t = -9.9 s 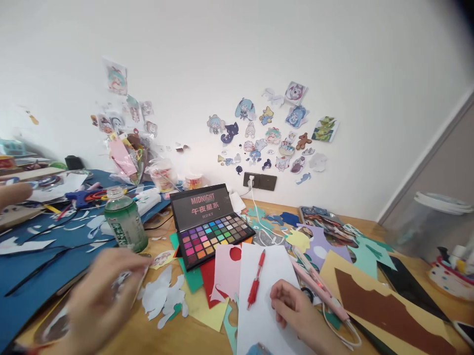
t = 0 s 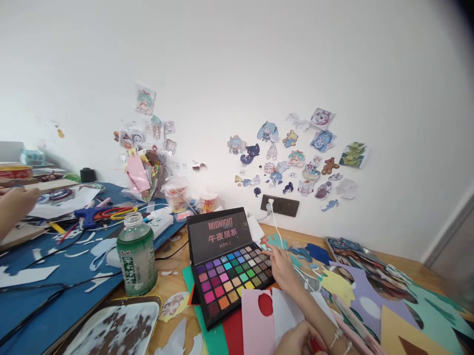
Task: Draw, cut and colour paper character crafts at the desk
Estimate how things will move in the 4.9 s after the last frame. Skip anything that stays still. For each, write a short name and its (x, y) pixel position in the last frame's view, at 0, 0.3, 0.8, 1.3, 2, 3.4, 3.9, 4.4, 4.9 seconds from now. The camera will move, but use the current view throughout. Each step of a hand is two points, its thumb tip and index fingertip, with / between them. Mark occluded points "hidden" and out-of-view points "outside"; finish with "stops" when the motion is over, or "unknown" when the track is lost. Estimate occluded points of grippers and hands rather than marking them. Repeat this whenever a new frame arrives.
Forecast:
right hand: (273, 256)/(265, 245) (274, 255)/(266, 247) (275, 255)/(265, 249) (278, 248)/(278, 244) (276, 250)/(279, 245) (280, 248)/(283, 247) (280, 249)/(287, 247) (280, 247)/(287, 252) (275, 248)/(269, 249)

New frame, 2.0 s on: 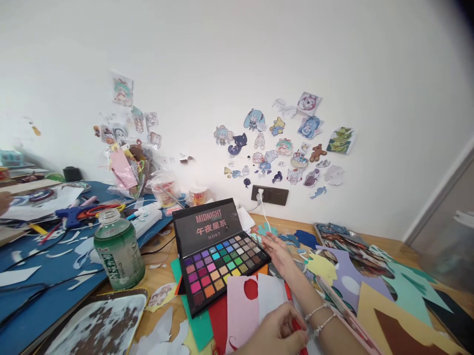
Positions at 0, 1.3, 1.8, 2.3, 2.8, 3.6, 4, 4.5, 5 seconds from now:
red pen: (294, 318) (296, 322) (296, 322) (297, 323) (297, 326) stops
left hand: (305, 342)/(304, 328) (315, 340)/(305, 330) (309, 344)/(305, 331) (313, 345)/(305, 331) (314, 339)/(306, 331) stops
right hand: (263, 238)/(267, 234) (267, 236)/(271, 235) (267, 237)/(275, 235) (266, 235)/(274, 240) (262, 236)/(257, 238) (264, 237)/(256, 237) stops

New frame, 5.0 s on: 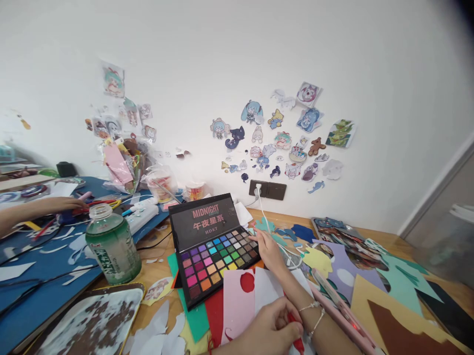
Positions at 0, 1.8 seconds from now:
left hand: (304, 329)/(300, 323) (293, 330)/(299, 319)

